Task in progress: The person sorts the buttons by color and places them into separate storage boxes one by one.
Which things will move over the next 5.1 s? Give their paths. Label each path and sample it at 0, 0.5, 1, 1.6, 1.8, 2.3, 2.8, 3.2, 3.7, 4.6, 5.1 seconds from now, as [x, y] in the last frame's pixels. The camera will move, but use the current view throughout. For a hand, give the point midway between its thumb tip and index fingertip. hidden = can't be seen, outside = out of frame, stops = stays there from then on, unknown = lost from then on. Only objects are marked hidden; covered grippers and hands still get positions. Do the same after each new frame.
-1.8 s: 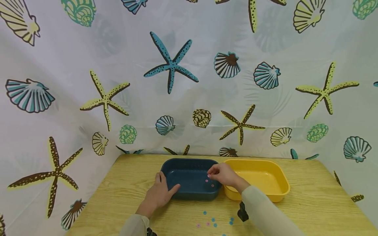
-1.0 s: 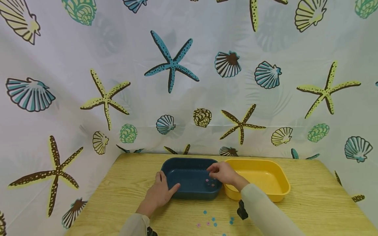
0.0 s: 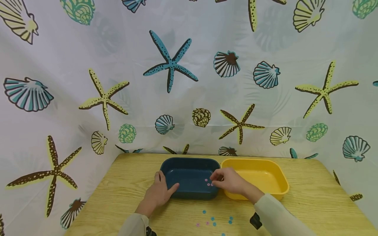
small pink button: [207, 223] [207, 223] [207, 223] [207, 223] [207, 223] [206, 223] [206, 223] [207, 218] [208, 198] [212, 179] [211, 176]
right hand: [200, 175] [201, 184] [201, 196] [198, 208] [195, 210] [194, 213] [195, 213] [195, 207] [196, 190] [199, 173] [199, 170]

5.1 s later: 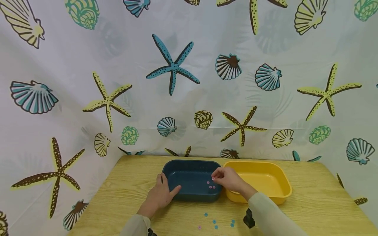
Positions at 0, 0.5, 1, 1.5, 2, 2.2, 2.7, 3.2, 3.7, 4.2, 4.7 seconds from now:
right hand: [200, 173] [200, 170] [200, 168] [200, 167] [201, 168] [201, 169] [198, 184] [195, 203] [191, 210] [187, 214] [187, 216]

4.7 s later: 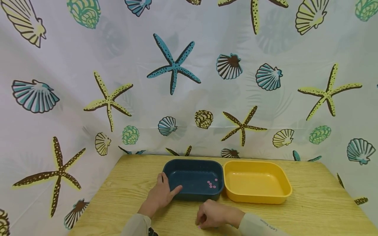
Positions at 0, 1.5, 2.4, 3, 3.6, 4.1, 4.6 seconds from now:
small pink button: [198, 226] [203, 220] [214, 201] [213, 187] [209, 182] [209, 177] hidden
right hand: [187, 215] [193, 212] [201, 194] [201, 180] [197, 175] [197, 171] [195, 169]

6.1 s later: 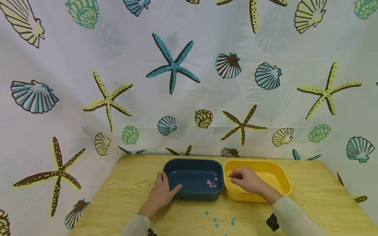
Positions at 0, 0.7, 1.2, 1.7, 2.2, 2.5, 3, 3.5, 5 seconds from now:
small blue button: [207, 213] [207, 213] [207, 213] [207, 213] [207, 213] [207, 212] [207, 213] [207, 214] [228, 179]
left hand: [165, 172] [182, 176] [195, 195] [195, 202] [197, 203] [197, 204] [197, 205] [196, 205] [215, 174]
right hand: [216, 172] [242, 170] [256, 174] [259, 175] stops

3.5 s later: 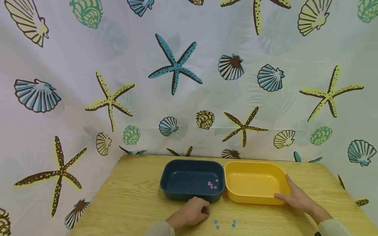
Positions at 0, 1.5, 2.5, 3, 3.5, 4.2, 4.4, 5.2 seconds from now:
small blue button: [209, 215] [230, 180] [231, 175] hidden hidden [231, 179] stops
left hand: [197, 206] [216, 175] [217, 171] [217, 169] [218, 175] [216, 202] [213, 208] [210, 212]

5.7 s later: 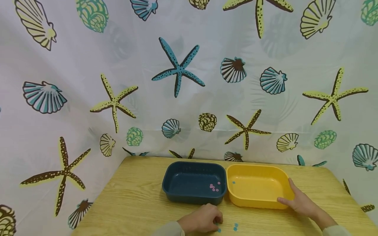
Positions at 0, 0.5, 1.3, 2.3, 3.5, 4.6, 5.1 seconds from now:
small blue button: [217, 224] [218, 225] [217, 225] [232, 195] [235, 182] [234, 189] [234, 189]
left hand: [207, 216] [205, 216] [203, 214] [217, 188] [220, 177] [222, 174] [218, 188]

